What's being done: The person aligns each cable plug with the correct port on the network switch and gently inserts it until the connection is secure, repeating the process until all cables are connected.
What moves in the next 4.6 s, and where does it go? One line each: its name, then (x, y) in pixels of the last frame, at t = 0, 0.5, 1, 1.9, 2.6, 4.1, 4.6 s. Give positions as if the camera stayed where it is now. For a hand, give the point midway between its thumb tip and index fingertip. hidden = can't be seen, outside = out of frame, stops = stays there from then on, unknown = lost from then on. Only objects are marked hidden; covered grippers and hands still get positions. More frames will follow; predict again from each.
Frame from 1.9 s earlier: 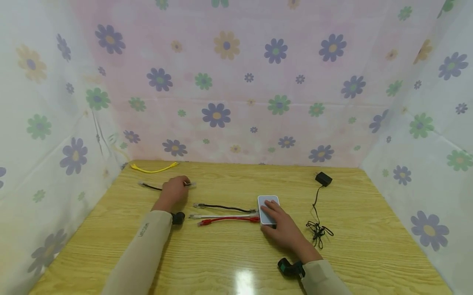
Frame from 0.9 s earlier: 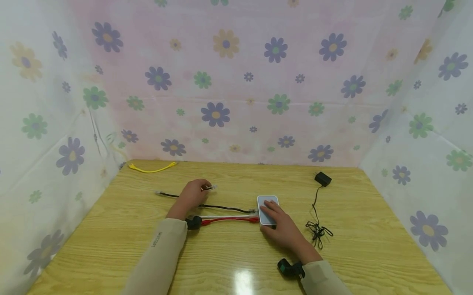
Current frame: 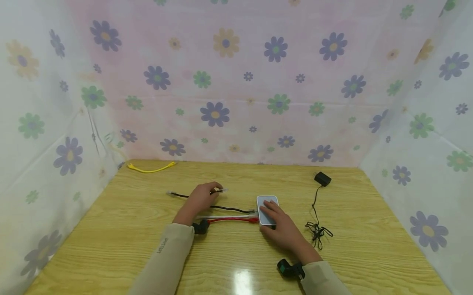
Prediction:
black ethernet cable: (194, 197) (201, 199) (206, 201) (213, 204) (218, 206) stops
left hand: (217, 192) (222, 195) (225, 197) (232, 202) (237, 205) (239, 207) (240, 208)

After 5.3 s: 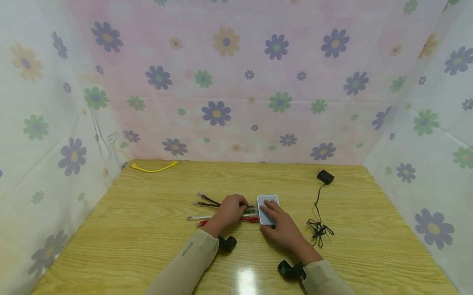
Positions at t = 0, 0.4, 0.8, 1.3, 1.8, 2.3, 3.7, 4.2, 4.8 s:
left hand: (243, 207) (244, 207) (244, 207) (245, 207) (245, 207) (245, 206) (216, 189) (202, 182) (185, 177)

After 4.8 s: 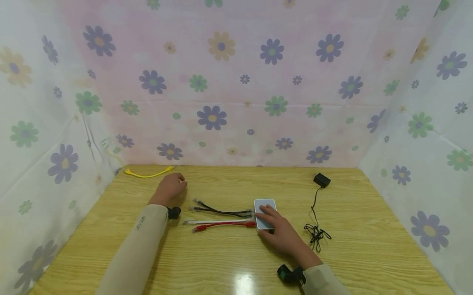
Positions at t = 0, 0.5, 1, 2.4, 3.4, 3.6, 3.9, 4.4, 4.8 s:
yellow ethernet cable: (149, 176) (149, 176) (148, 176) (150, 182) (157, 187) (160, 188) (166, 189) (170, 189) (176, 190)
left hand: (180, 182) (169, 178) (160, 175) (163, 177) (169, 182) (174, 182) (180, 183) (185, 185) (189, 186)

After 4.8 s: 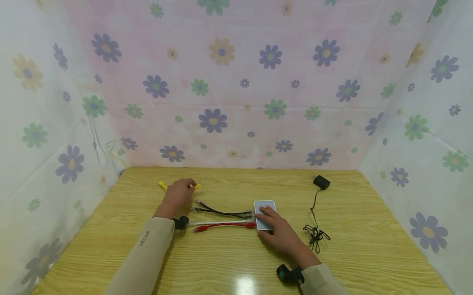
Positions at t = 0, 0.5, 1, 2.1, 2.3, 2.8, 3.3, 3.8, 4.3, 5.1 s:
yellow ethernet cable: (177, 191) (183, 192) (191, 192) (206, 195) (208, 196) (212, 198) (215, 201) (219, 203) (220, 205) (224, 206)
left hand: (191, 187) (197, 189) (204, 190) (219, 195) (221, 196) (227, 200) (230, 203) (234, 206) (236, 207) (240, 208)

